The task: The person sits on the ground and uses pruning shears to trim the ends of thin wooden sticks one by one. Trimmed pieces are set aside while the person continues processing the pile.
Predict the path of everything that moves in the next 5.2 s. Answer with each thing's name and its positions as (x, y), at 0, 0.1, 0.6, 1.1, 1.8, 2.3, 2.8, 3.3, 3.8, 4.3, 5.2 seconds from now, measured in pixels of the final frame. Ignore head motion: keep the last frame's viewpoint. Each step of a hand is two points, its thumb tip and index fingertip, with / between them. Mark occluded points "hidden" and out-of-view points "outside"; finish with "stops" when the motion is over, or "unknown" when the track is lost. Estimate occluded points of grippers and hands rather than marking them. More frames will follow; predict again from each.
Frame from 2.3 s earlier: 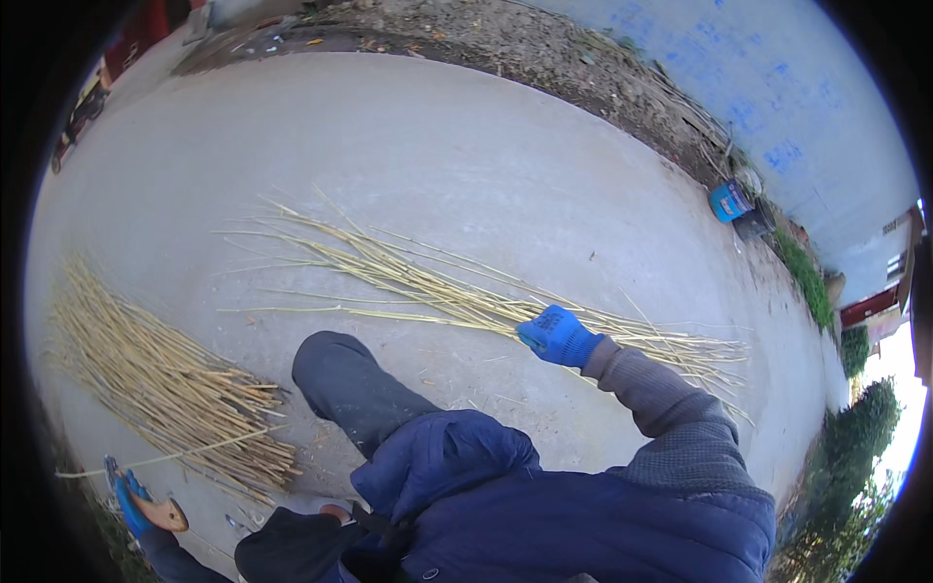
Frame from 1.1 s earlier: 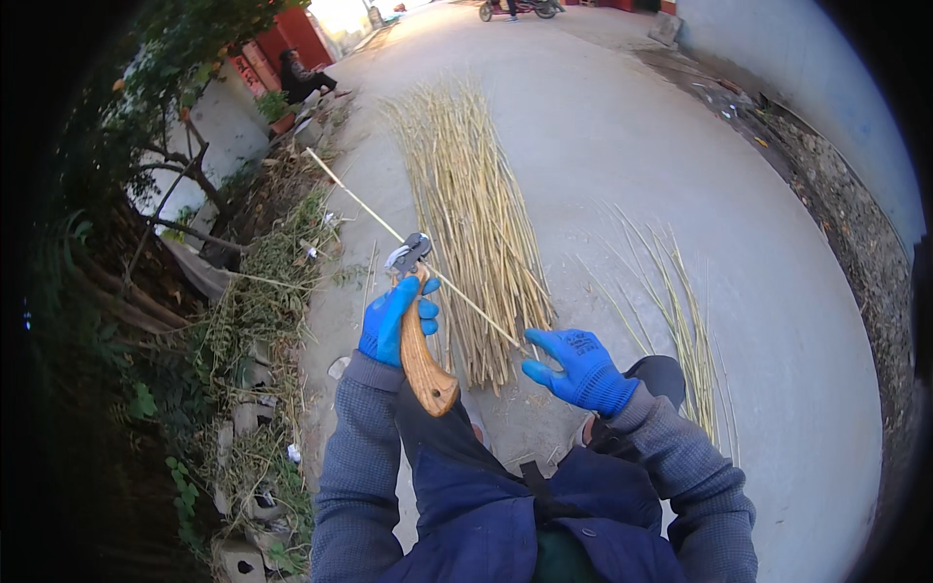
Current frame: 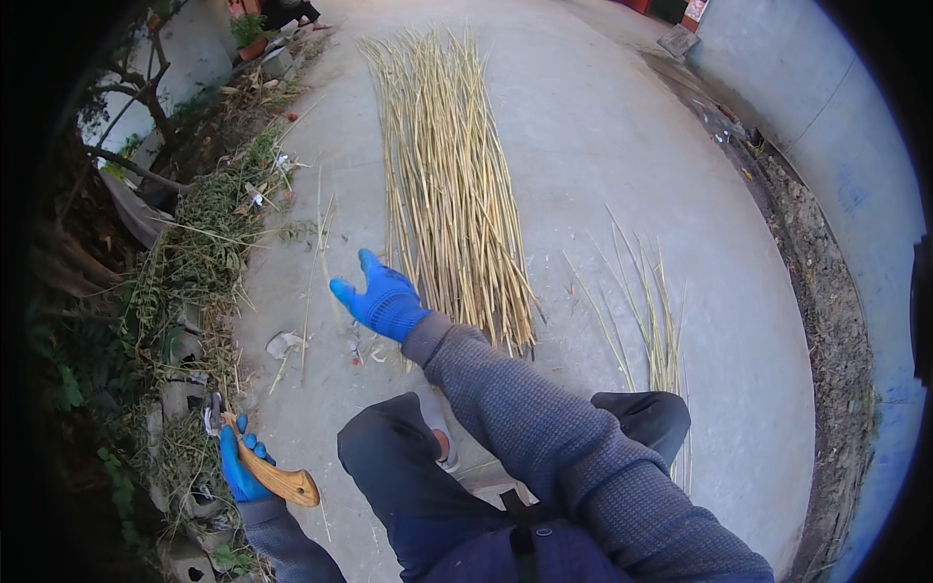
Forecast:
wooden-handled cutting tool: (257, 463) (260, 462) (409, 367) (420, 356) (426, 354) (479, 492) (511, 521) (511, 513) (517, 466) (543, 410) (538, 374)
short thin stick piece: (321, 240) (286, 301) stops
long thin pale stick: hidden hidden hidden (474, 223) (534, 197) (578, 249) (605, 237) (642, 252) (656, 239) (560, 237) (562, 290)
left hand: (226, 428)/(239, 417) (225, 420)/(239, 407) (401, 324)/(415, 327) (415, 329)/(427, 335) (420, 308)/(428, 312) (506, 466)/(512, 462) (540, 520)/(539, 510) (533, 518)/(523, 506) (542, 471)/(532, 456) (569, 375)/(568, 376) (552, 329)/(550, 324)
right hand: (345, 288)/(370, 260) (349, 325)/(366, 295) (501, 358)/(510, 349) (471, 305)/(471, 309) (590, 304)/(564, 319) (595, 335)/(568, 340) (583, 326)/(563, 318) (584, 399)/(574, 368) (632, 307)/(581, 305) (579, 414)/(574, 386) (613, 416)/(601, 406)

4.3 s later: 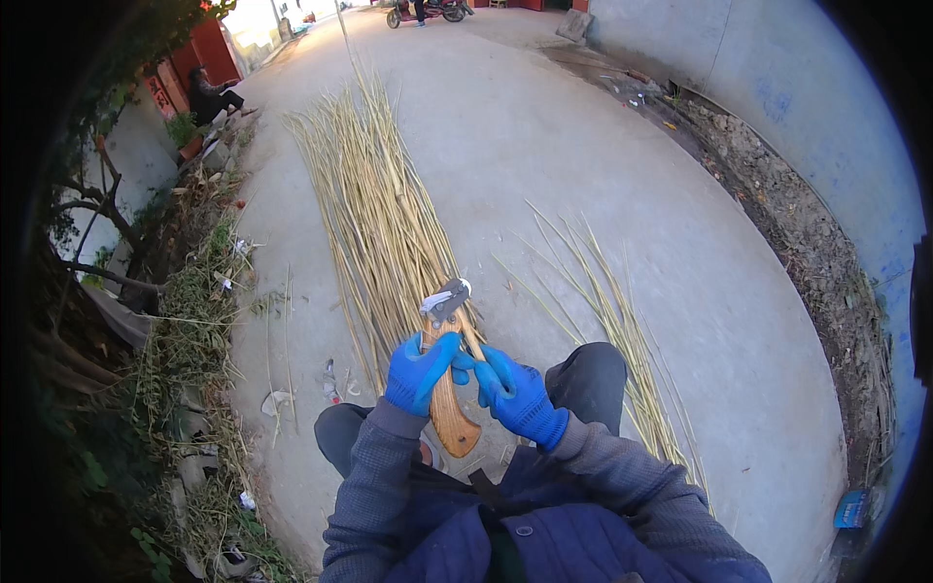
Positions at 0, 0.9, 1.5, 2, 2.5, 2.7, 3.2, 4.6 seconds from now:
wooden-handled cutting tool: (442, 372) (448, 350) (401, 326) (346, 305) (473, 360) (388, 314) (480, 342) (328, 324)
long thin pale stick: (415, 233) (438, 274) (449, 321) (441, 332) (463, 287) (444, 321) (494, 292) (659, 382)
left hand: (450, 336)/(458, 340) (443, 309)/(450, 308) (396, 288)/(406, 289) (339, 272)/(344, 270) (470, 319)/(481, 322) (384, 274)/(390, 273) (485, 303)/(489, 305) (332, 292)/(335, 287)
right hand: (480, 370)/(474, 350) (519, 367)/(512, 364) (589, 448)/(575, 427) (627, 469)/(618, 469) (515, 352)/(515, 356) (568, 435)/(560, 434) (559, 385)/(550, 376) (668, 406)/(672, 411)

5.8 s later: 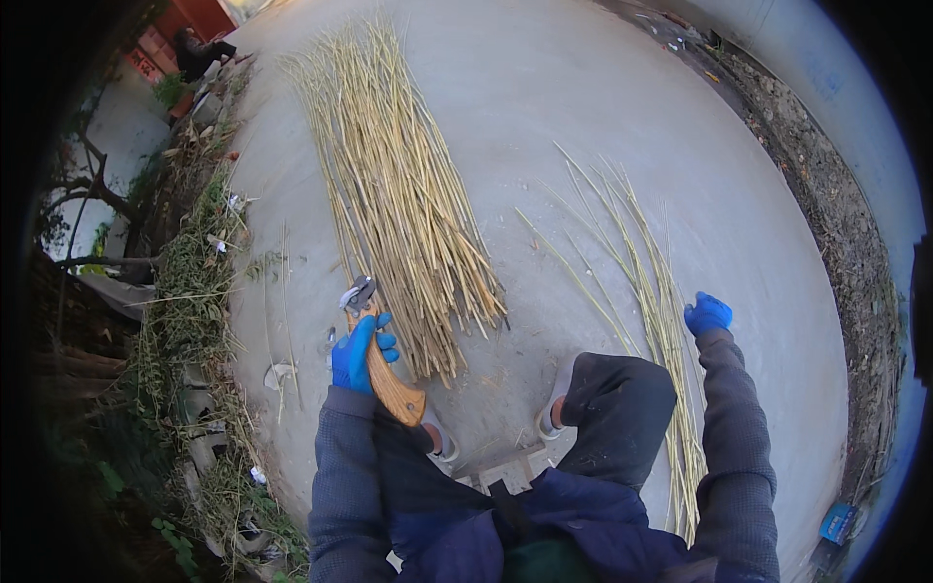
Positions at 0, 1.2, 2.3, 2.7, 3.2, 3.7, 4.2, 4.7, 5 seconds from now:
wooden-handled cutting tool: (376, 360) (357, 377) (373, 353) (376, 351) (381, 347) (383, 367) (411, 502) (441, 551) (438, 555)
long thin crooked stick: hidden (398, 219) (722, 186) (760, 227) (758, 243) (632, 228) (483, 267) (429, 320) (423, 320)
left hand: (365, 317)/(378, 314) (346, 346)/(368, 343) (357, 314)/(368, 310) (361, 311)/(370, 307) (367, 309)/(377, 306) (372, 324)/(385, 320) (424, 477)/(439, 468) (460, 542)/(470, 541) (452, 545)/(463, 539)
right hand: (689, 306)/(697, 304) (455, 270)/(446, 283) (818, 463)/(819, 467) (805, 494)/(804, 498) (778, 509)/(776, 512) (696, 418)/(681, 423) (535, 394)/(516, 399) (454, 403)/(440, 410) (444, 409)/(433, 413)

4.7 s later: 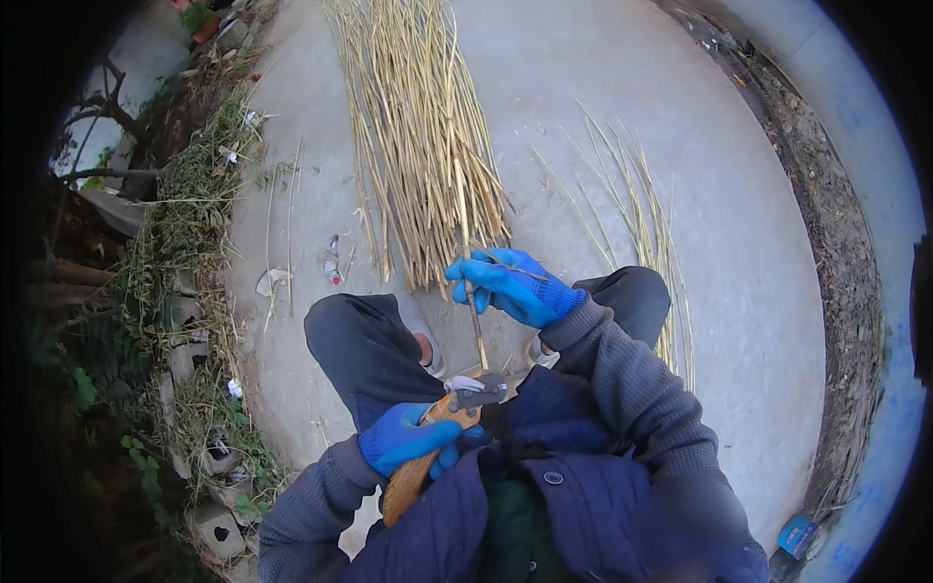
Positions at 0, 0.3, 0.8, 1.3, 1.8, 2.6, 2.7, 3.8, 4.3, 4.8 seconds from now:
wooden-handled cutting tool: (432, 437) (428, 442) (418, 443) (419, 436) (430, 436) (447, 442) (446, 446) (494, 293) (563, 283) (484, 197)
long thin crooked stick: (461, 182) (455, 182) (452, 193) (439, 237) (450, 260) (498, 223) (499, 221) (524, 202) (599, 211) (563, 245)
left hand: (455, 425)/(462, 432) (446, 427)/(455, 428) (444, 428)/(447, 434) (441, 419)/(444, 424) (452, 420)/(453, 422) (474, 434)/(472, 436) (474, 438)/(471, 439) (515, 251)/(517, 257) (592, 249)/(587, 255) (508, 162)/(508, 167)
right hand: (472, 264)/(454, 277) (461, 269)/(446, 281) (455, 311)/(452, 323) (448, 344)/(457, 356) (459, 350)/(472, 362) (495, 247)/(478, 263) (497, 247)/(480, 262) (553, 345)/(548, 354) (631, 348)/(613, 351) (646, 460)/(632, 458)

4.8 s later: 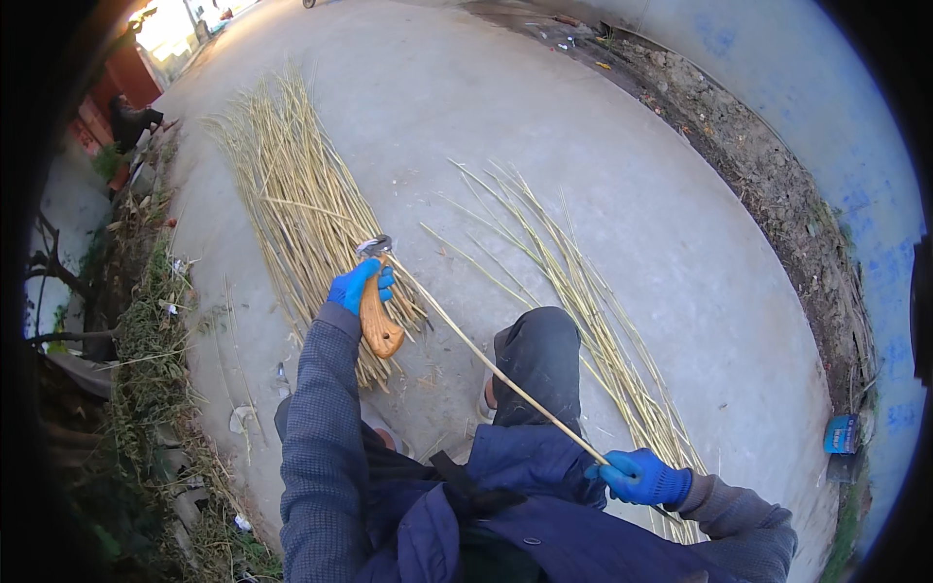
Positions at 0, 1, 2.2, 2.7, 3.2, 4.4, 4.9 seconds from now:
wooden-handled cutting tool: (372, 299) (363, 301) (430, 325) (399, 284) (405, 270) (211, 293) (199, 326)
long thin crooked stick: (445, 318) (433, 317) (486, 307) (469, 317) (472, 294) (405, 332) (618, 309)
left hand: (378, 261)/(385, 262) (358, 265)/(365, 266) (449, 283)/(454, 287) (401, 250)/(400, 254) (402, 227)/(407, 231) (195, 269)/(199, 269) (188, 306)/(199, 307)
right hand: (599, 475)/(589, 477) (612, 487)/(601, 480) (580, 412)/(569, 416) (604, 464)/(597, 461) (653, 511)/(658, 490) (656, 447)/(655, 441) (675, 385)/(674, 379)

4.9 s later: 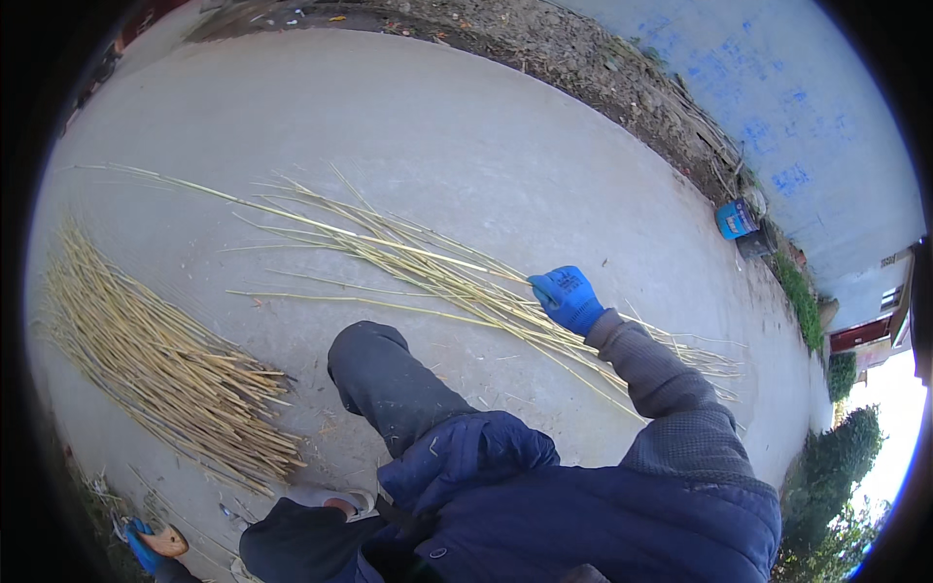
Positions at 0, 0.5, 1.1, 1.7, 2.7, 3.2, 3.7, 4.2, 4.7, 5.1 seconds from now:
wooden-handled cutting tool: (149, 539) (179, 491) (218, 490) (265, 484) (214, 537) (218, 528) (225, 512) (224, 478) (229, 457) (229, 461)
long thin crooked stick: (437, 257) (491, 311) hidden hidden hidden hidden hidden hidden hidden hidden
long thin pale stick: hidden hidden hidden hidden (175, 358) (169, 326) (324, 271) (321, 224) (584, 205) (654, 67)
left hand: (129, 533)/(135, 522) (172, 470)/(175, 468) (188, 466)/(191, 456) (257, 455)/(260, 446) (206, 529)/(207, 517) (197, 512)/(203, 503) (197, 491)/(204, 484) (197, 455)/(204, 451) (199, 430)/(204, 430) (199, 432)/(206, 429)
right hand: (541, 292)/(537, 288) (497, 311)/(497, 312) (554, 315)/(555, 311) (225, 424)/(216, 413) (232, 371)/(236, 364) (273, 289)/(284, 293) (602, 201)/(604, 201) (619, 153)/(618, 153) (713, 354)/(712, 358) (667, 302)/(666, 304)

